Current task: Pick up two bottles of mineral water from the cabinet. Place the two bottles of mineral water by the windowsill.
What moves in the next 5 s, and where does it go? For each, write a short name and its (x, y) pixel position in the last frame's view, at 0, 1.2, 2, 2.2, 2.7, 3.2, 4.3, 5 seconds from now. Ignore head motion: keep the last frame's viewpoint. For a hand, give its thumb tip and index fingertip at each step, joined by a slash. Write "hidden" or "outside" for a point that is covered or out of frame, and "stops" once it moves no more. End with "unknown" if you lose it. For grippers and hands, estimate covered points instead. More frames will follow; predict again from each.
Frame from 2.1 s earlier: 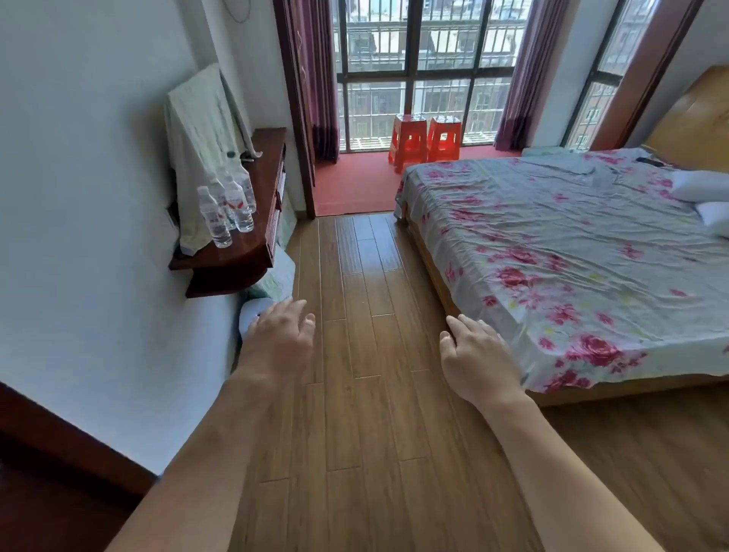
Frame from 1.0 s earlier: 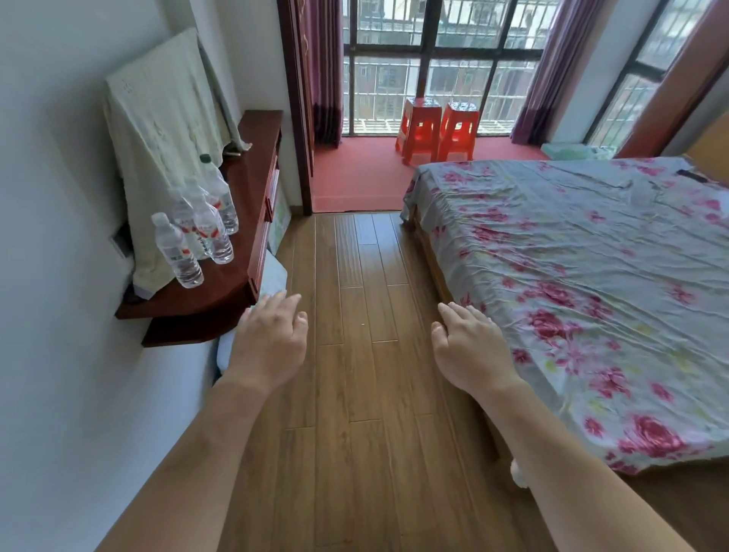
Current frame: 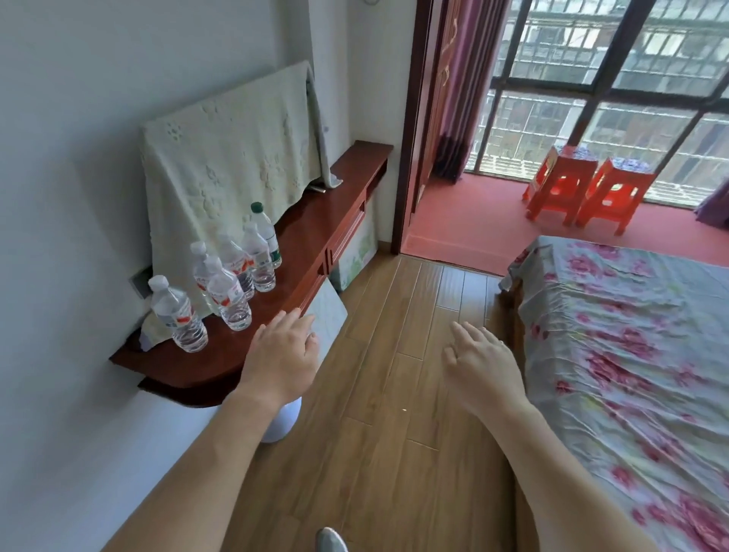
clear water bottle with white cap and red label: (228, 295) (228, 295) (227, 295) (226, 302) (225, 311) (225, 304) (246, 251) (366, 177)
clear water bottle with white cap and red-white label: (259, 258) (259, 258) (259, 258) (259, 259) (258, 265) (261, 263) (299, 222) (419, 168)
left hand: (312, 331)/(311, 312) (253, 244)/(247, 248) (243, 266)/(211, 254) (242, 270)/(216, 259) (242, 275)/(213, 270) (241, 269)/(213, 262) (271, 221)/(246, 205) (396, 154)/(379, 142)
right hand: (453, 348)/(451, 344) (314, 215)/(307, 216) (270, 234)/(264, 223) (263, 239)/(256, 225) (257, 246)/(246, 237) (261, 245)/(254, 236) (306, 204)/(296, 188) (428, 150)/(423, 134)

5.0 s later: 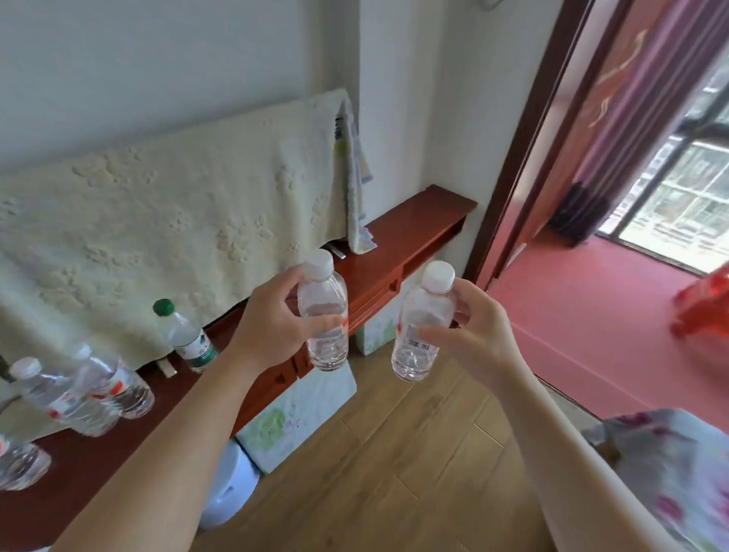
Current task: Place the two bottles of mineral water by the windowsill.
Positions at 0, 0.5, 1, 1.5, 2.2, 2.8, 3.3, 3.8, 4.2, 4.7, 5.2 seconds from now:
clear water bottle with white cap and red label: (323, 312) (450, 261) (555, 248) (651, 210) (706, 173) outside outside outside outside outside outside
clear water bottle with white cap and red-white label: (424, 322) (536, 311) (651, 321) outside outside outside outside outside outside outside outside
left hand: (345, 320)/(326, 285) (463, 272)/(461, 238) (564, 263)/(580, 224) (661, 224)/(672, 188) (712, 182)/(727, 159) outside outside outside outside outside outside
right hand: (416, 332)/(426, 286) (526, 303)/(554, 271) (639, 299)/(689, 279) outside outside outside outside outside outside outside outside

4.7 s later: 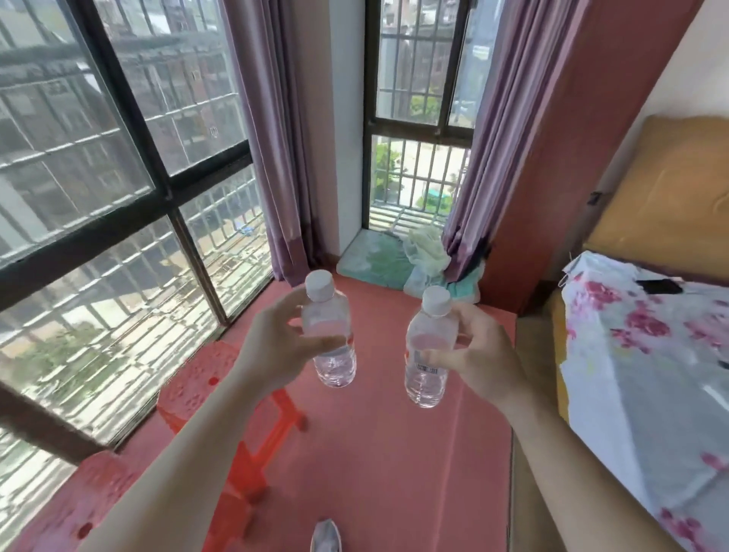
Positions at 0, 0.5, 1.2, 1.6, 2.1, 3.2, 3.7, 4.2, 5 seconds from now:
clear water bottle with white cap and red label: (329, 330) (344, 152) (387, 92) (353, 86) (338, 78) (364, 97) (355, 169) (347, 231) (343, 240)
clear water bottle with white cap and red-white label: (431, 347) (410, 220) (415, 151) (388, 139) (376, 129) (383, 143) (368, 201) (359, 258) (353, 269)
left hand: (343, 343)/(326, 292) (361, 214)/(359, 188) (382, 157)/(381, 133) (360, 141)/(358, 125) (351, 126)/(350, 114) (364, 144)/(362, 133) (353, 203)/(353, 196) (346, 255)/(346, 251) (343, 263)/(343, 258)
right hand: (417, 357)/(427, 313) (402, 224)/(413, 199) (408, 154)/(414, 141) (383, 141)/(388, 131) (371, 130)/(379, 120) (378, 147)/(384, 137) (364, 205)/(369, 198) (356, 263)/(359, 255) (351, 275)/(353, 265)

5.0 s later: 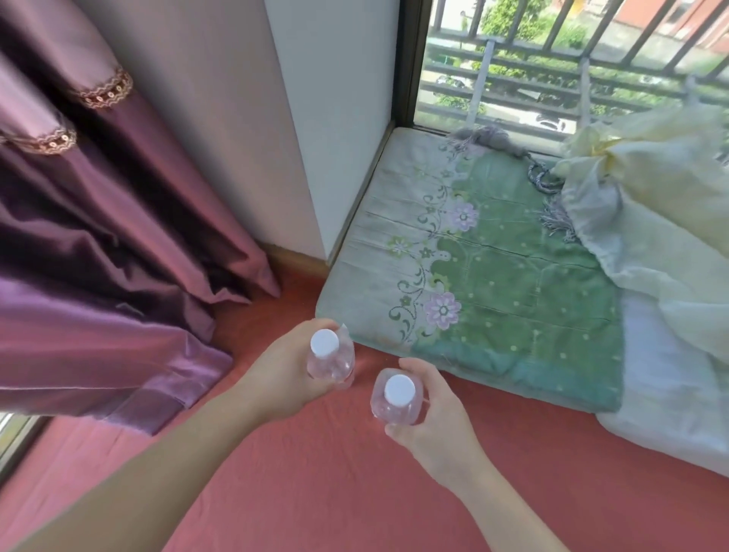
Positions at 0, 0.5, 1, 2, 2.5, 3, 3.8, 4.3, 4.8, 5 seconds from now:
clear water bottle with white cap and red label: (330, 355) (347, 378) (347, 378) (347, 378) (347, 378) (347, 378) hidden hidden hidden hidden
clear water bottle with white cap and red-white label: (396, 397) (419, 415) (419, 415) (419, 415) (419, 415) (419, 415) (419, 415) hidden hidden hidden
left hand: (344, 382)/(342, 337) (357, 362)/(343, 297) (373, 218)/(370, 94) unknown
right hand: (391, 434)/(395, 367) (383, 428)/(409, 340) (687, 361)/(688, 110) unknown

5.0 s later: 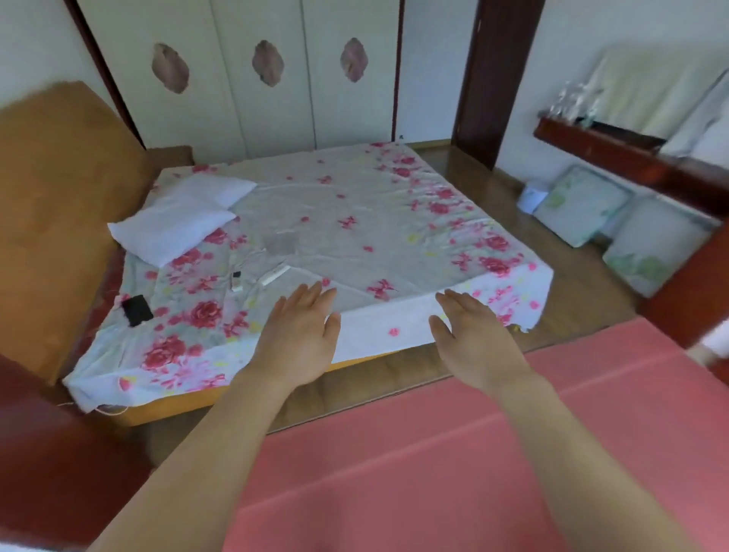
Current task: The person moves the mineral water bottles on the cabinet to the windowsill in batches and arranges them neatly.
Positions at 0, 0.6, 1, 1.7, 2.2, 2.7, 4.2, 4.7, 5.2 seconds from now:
left hand: (332, 311)/(331, 284) (496, 271)/(502, 257) (587, 253)/(591, 242) (628, 200)/(633, 194) (680, 186)/(683, 182) (689, 163)/(681, 161) (619, 101)/(609, 99) (576, 87)/(570, 86) (562, 82)/(556, 81)
right hand: (432, 317)/(439, 294) (600, 315)/(600, 310) (704, 295)/(708, 291) (722, 226)/outside outside outside (661, 102)/(656, 108) (611, 92)/(609, 92) (591, 86)/(590, 86)

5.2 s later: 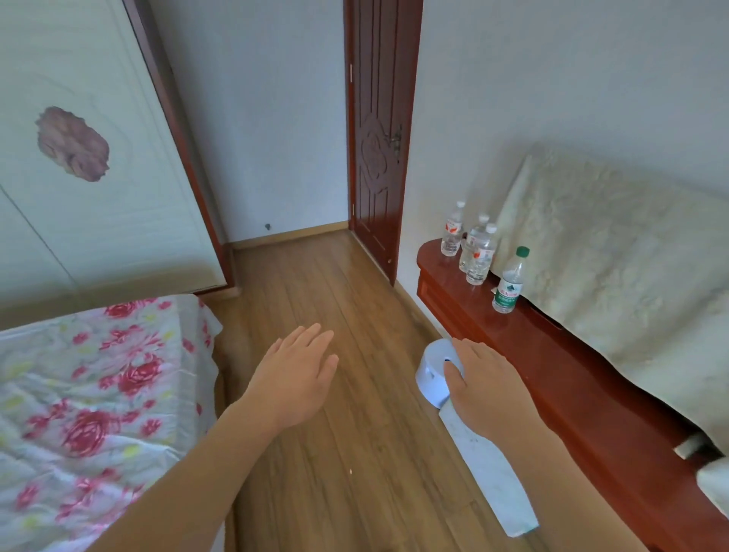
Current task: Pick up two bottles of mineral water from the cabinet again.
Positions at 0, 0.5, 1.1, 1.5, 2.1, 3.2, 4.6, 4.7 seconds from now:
clear water bottle with white cap and red label: (452, 230) (452, 230) (452, 230) (452, 230) (452, 230) (455, 228) (462, 199) (461, 202)
clear water bottle with white cap and red label: (481, 255) (481, 255) (481, 255) (481, 255) (481, 255) (483, 254) (462, 222) (457, 226)
left hand: (334, 351)/(334, 323) (379, 263)/(375, 250) (377, 211)/(377, 204) (410, 192)/(412, 186) (452, 192)/(456, 185) (453, 227)/(464, 218) (454, 195)/(472, 190) (454, 199)/(471, 192)
right hand: (449, 361)/(452, 339) (460, 276)/(462, 266) (428, 224)/(435, 220) (451, 209)/(456, 216) (476, 200)/(488, 202) (469, 246)/(489, 245) (451, 209)/(471, 207) (446, 212)/(466, 211)

